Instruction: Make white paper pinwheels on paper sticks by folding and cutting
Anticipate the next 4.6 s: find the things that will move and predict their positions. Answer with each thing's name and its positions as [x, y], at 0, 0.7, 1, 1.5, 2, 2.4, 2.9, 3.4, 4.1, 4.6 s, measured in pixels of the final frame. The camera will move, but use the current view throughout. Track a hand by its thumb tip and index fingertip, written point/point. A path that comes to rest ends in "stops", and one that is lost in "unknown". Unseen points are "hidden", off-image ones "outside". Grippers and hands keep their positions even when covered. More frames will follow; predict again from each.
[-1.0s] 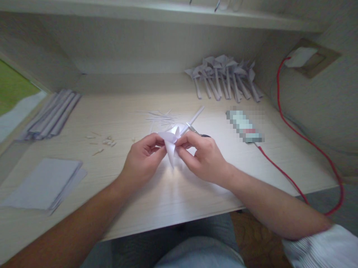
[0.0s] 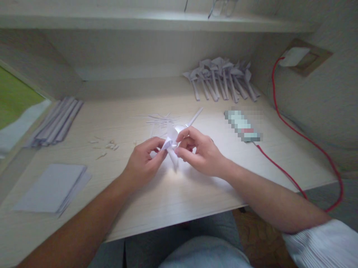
white paper pinwheel head: [173, 144] [172, 141] [173, 145] [172, 148] [178, 165] [175, 172] [173, 174] [165, 162] [160, 146] [164, 142]
left hand: [169, 148]/[171, 151] [168, 149]/[172, 150] [167, 148]/[170, 152] [166, 157]/[166, 159] [172, 174]/[170, 176] [166, 179]/[164, 182] [163, 178]/[168, 180] [156, 167]/[157, 169] [80, 116]/[83, 117] [67, 104]/[63, 109]
right hand: [176, 149]/[178, 144] [175, 147]/[176, 152] [176, 153]/[175, 158] [176, 160]/[175, 163] [176, 179]/[175, 172] [177, 178]/[171, 173] [173, 183]/[167, 175] [162, 170]/[165, 172] [161, 146]/[166, 154] [166, 144]/[170, 154]

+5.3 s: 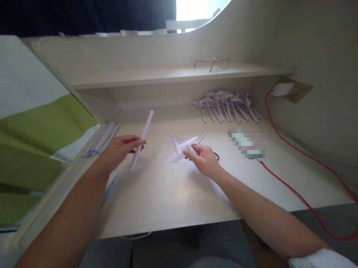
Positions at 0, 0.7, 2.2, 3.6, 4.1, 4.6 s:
white paper pinwheel head: [182, 148] [187, 147] [164, 115] [209, 99] [206, 100] hidden
rolled white paper stick: [142, 140] [169, 153] [172, 146] [213, 113] [210, 111] hidden
left hand: [145, 140]/[146, 142] [165, 166]/[160, 167] [178, 148]/[177, 151] [190, 153]/[190, 154] stops
right hand: [184, 150]/[186, 158] [187, 148]/[186, 154] [176, 172]/[183, 177] [206, 122]/[209, 121] [204, 119]/[207, 119] unknown

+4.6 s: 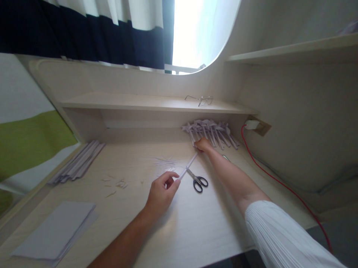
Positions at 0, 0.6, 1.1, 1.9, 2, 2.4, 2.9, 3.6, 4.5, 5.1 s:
black-handled scissors: [196, 179] [196, 179] [197, 180] [177, 202] [174, 200] [172, 198] [172, 197] [173, 197] [165, 202] [165, 202]
white square paper sheet: hidden hidden hidden hidden hidden hidden hidden hidden [47, 232] [143, 243]
white square paper sheet: [55, 229] [55, 229] [55, 229] [55, 229] [55, 229] [55, 229] [55, 229] [60, 236] [39, 232] [137, 248]
left hand: [179, 180]/[179, 179] [160, 170]/[160, 167] [76, 231]/[68, 227] [67, 248]/[65, 228] [59, 259]/[67, 228] [51, 263]/[61, 242] [48, 263]/[63, 237] [45, 262]/[51, 252] [35, 240]/[37, 233] [141, 237]/[144, 251]

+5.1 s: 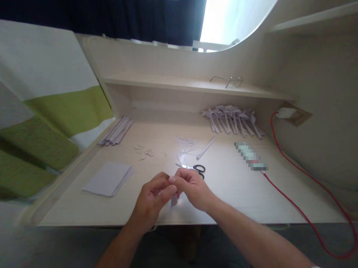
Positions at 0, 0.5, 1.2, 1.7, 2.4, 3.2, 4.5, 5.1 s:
white square paper sheet: [175, 190] [177, 184] [188, 164] [195, 166] [197, 157] [202, 188] [212, 195] [208, 184]
white square paper sheet: [173, 188] [174, 184] [133, 179] [108, 176] [104, 176] stops
right hand: [168, 178]/[177, 188] [176, 181]/[180, 192] [201, 165]/[202, 174] [208, 166]/[210, 174] [216, 172]/[209, 160] [217, 197]/[213, 196] [226, 200]/[220, 199] [218, 191]/[216, 192]

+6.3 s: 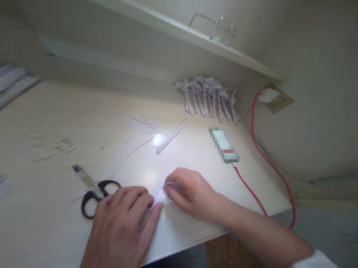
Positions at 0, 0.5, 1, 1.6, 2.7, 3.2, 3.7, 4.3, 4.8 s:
white square paper sheet: [159, 197] [164, 191] [160, 197] [154, 205] [154, 199] [154, 199] [154, 199] [156, 197] [159, 197]

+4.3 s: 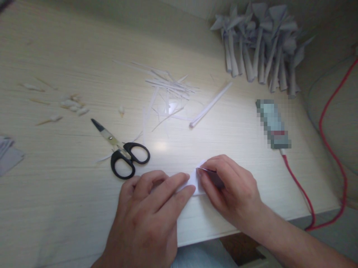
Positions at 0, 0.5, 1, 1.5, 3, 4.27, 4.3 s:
white square paper sheet: [191, 183] [196, 183] [196, 183] [201, 182] outside [185, 167] [185, 166]
left hand: [172, 202]/[194, 189] [176, 202]/[198, 190] [176, 202]/[198, 192] [178, 202]/[200, 195] unknown
right hand: [204, 173]/[201, 174] [206, 172]/[205, 170] [207, 170]/[208, 159] [217, 197]/[209, 192] outside/[206, 265] [231, 138]/[213, 140] [227, 140]/[211, 142]

